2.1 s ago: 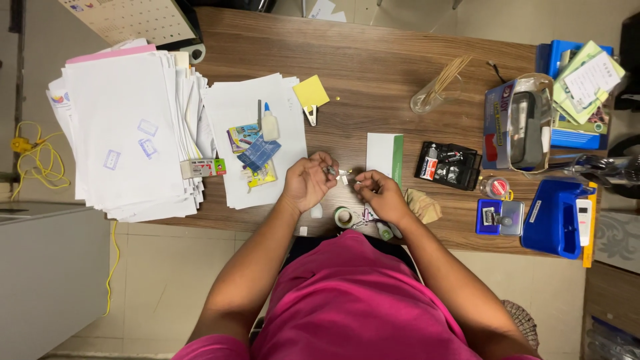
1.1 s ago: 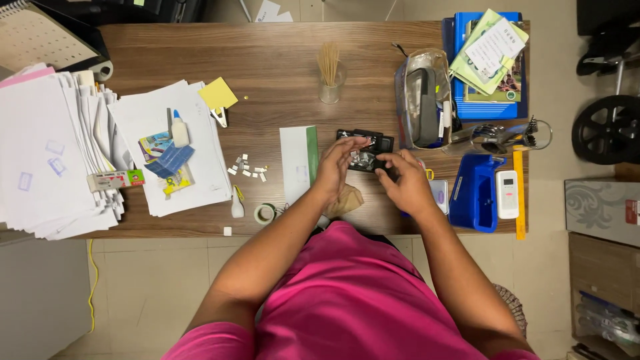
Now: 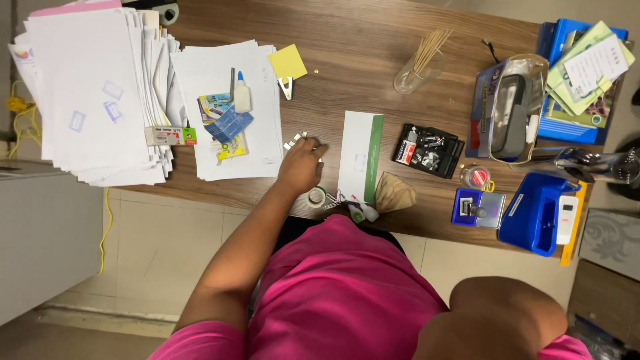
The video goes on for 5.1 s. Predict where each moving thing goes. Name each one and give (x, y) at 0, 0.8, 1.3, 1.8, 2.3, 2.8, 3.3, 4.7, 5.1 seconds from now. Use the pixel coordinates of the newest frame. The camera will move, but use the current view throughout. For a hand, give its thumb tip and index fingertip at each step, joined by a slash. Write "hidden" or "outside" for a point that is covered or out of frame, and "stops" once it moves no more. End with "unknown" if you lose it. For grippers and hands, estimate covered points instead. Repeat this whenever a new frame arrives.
handful of small staple pieces: hidden hidden (295, 147) (302, 154) (364, 158) (431, 161) (449, 170) hidden hidden
left hand: (319, 164)/(326, 148) (316, 153)/(316, 150) (294, 142)/(297, 136) (302, 139)/(311, 148) (365, 163)/(361, 171) (438, 146)/(443, 152) (446, 149)/(456, 152) (286, 153)/(292, 145) (295, 143)/(295, 142)
right hand: (391, 228)/(390, 223) (349, 151)/(347, 142) (325, 155)/(326, 150) (332, 163)/(333, 162) (439, 166)/(443, 165) (463, 176)/(467, 172) (434, 206)/(436, 202) (300, 152)/(297, 142) (312, 156)/(313, 150)

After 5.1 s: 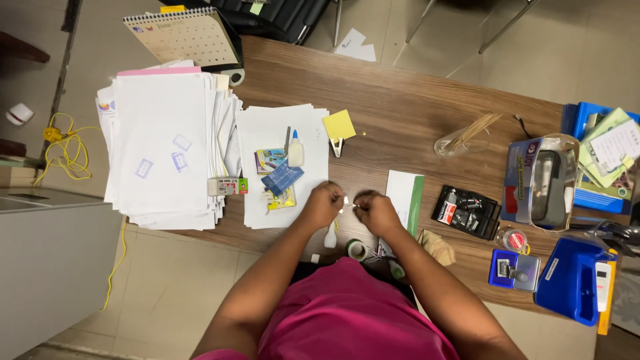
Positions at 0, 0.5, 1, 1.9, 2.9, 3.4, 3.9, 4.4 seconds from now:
handful of small staple pieces: (344, 200) (337, 193) (338, 200) (341, 212) (481, 231) (496, 234) hidden hidden
left hand: (342, 198)/(342, 196) (333, 191)/(339, 184) (339, 200)/(335, 204) (341, 194)/(345, 204) (478, 208)/(491, 216) (480, 203)/(494, 214) (377, 219)/(384, 202) (341, 207)/(349, 201)
right hand: (357, 211)/(358, 205) (364, 215)/(364, 212) (372, 221)/(367, 205) (382, 224)/(385, 215) (517, 250)/(522, 236) (515, 253)/(515, 243) (475, 248)/(473, 242) (374, 226)/(373, 211)

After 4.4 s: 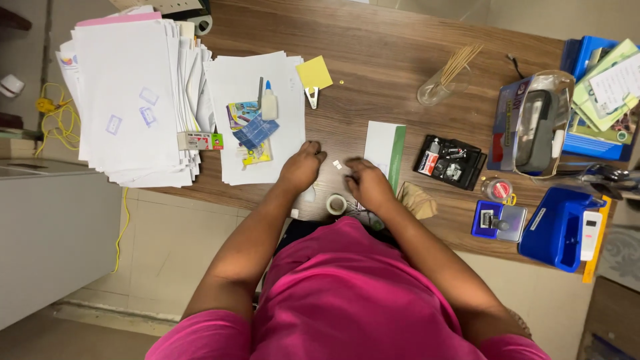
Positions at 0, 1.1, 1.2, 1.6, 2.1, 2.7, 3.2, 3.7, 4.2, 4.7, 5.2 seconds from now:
short strip of staples: (320, 153) (382, 163) (389, 164) hidden hidden hidden hidden hidden hidden hidden hidden
left hand: (316, 163)/(324, 156) (370, 160)/(374, 153) (398, 164)/(403, 155) (469, 167)/(472, 160) (375, 167)/(376, 159) (315, 164)/(324, 154) (305, 159)/(304, 156) (345, 157)/(342, 155) (483, 175)/(482, 169) (395, 178)/(391, 170) (354, 222)/(352, 204)
right hand: (347, 179)/(346, 163) (381, 181)/(386, 171) (405, 183)/(411, 172) (472, 184)/(481, 175) (465, 179)/(467, 168) (363, 181)/(361, 175) (324, 165)/(323, 159) (382, 168)/(384, 162) (495, 183)/(503, 178) (439, 213)/(438, 203) (377, 222)/(373, 205)

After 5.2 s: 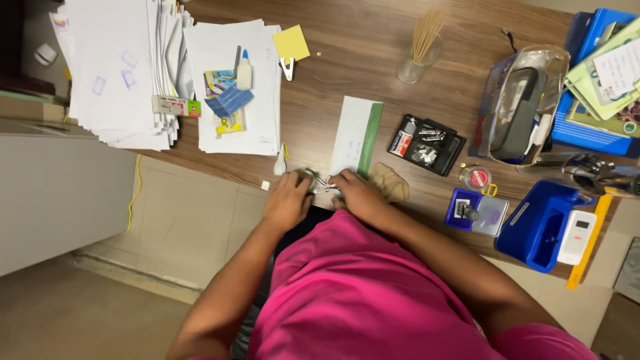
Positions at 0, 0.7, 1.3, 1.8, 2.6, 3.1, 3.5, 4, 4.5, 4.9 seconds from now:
small roll of green tape: (307, 178) (304, 168) (304, 168) (304, 168) (304, 168) (304, 168) (304, 168) (299, 165) (326, 152) (326, 152)
bunch of paper clips: (325, 184) (338, 179) (382, 180) (479, 171) (468, 169) hidden hidden hidden hidden hidden
yellow paper clip: (286, 152) (286, 152) (298, 144) (332, 136) (472, 144) hidden hidden hidden hidden hidden
left hand: (310, 198)/(310, 180) (252, 139)/(262, 129) (287, 145)/(297, 136) (326, 146)/(320, 142) (468, 156)/(466, 151) (436, 177)/(433, 175) (295, 168)/(296, 161) (289, 191)/(296, 185) (313, 172)/(318, 166) (304, 162)/(310, 156)
right hand: (334, 201)/(331, 183) (326, 183)/(330, 178) (374, 182)/(372, 184) (466, 169)/(467, 175) (484, 166)/(485, 161) (476, 177)/(474, 179) (345, 191)/(341, 188) (309, 168)/(306, 162) (372, 174)/(373, 166) (418, 162)/(419, 154)

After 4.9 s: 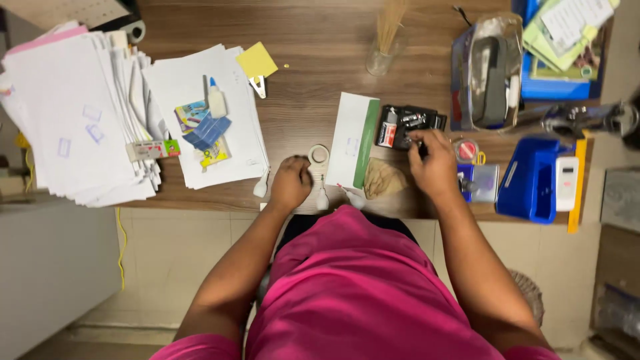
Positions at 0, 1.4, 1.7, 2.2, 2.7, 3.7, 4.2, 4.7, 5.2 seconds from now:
small squeeze bottle with green label: (323, 199) hidden hidden hidden hidden (321, 195) (331, 185) (368, 124) (392, 115)
small squeeze bottle with red tip: (355, 199) (355, 199) (355, 199) (355, 199) (355, 200) (354, 201) (368, 188) (416, 176) (454, 172)
left hand: (303, 173)/(306, 165) (416, 152)/(414, 146) (393, 146)/(395, 139) (363, 183)/(360, 176) (357, 186)/(356, 179) (328, 205)/(313, 196) (340, 192)/(336, 177) (376, 130)/(370, 125) (391, 115)/(394, 114)
right hand: (414, 144)/(413, 137) (440, 185)/(438, 175) (420, 186)/(419, 177) (406, 164)/(408, 154) (401, 161)/(404, 158) (364, 202)/(366, 189) (368, 200)/(366, 186) (424, 190)/(415, 161) (458, 180)/(456, 166)

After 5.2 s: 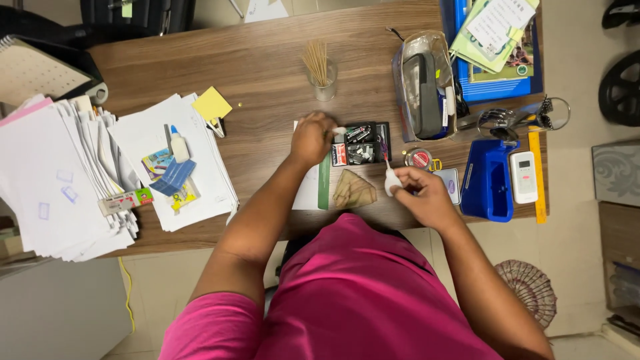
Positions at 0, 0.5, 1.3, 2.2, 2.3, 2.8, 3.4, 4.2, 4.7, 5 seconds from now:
small squeeze bottle with green label: (337, 131) (339, 130) (297, 133) (261, 182) (258, 181) (255, 195) (286, 186) (284, 194) (279, 198) (278, 201)
small squeeze bottle with red tip: (392, 181) (401, 180) (391, 193) (254, 184) (249, 183) (245, 192) (278, 191) (277, 200) (269, 201) (269, 203)
left hand: (331, 132)/(334, 131) (339, 138)/(336, 133) (307, 139)/(300, 142) (261, 172)/(267, 176) (258, 171)/(262, 177) (258, 185)/(261, 189) (284, 172)/(297, 179) (282, 182)/(297, 186) (277, 186)/(290, 190) (276, 190)/(289, 193)
right hand: (392, 189)/(390, 176) (401, 186)/(401, 178) (391, 197)/(388, 186) (297, 159)/(300, 148) (304, 141)/(323, 127) (318, 146)/(325, 142) (313, 173)/(323, 156) (318, 169)/(323, 166) (318, 173)/(324, 166) (315, 178)/(325, 163)

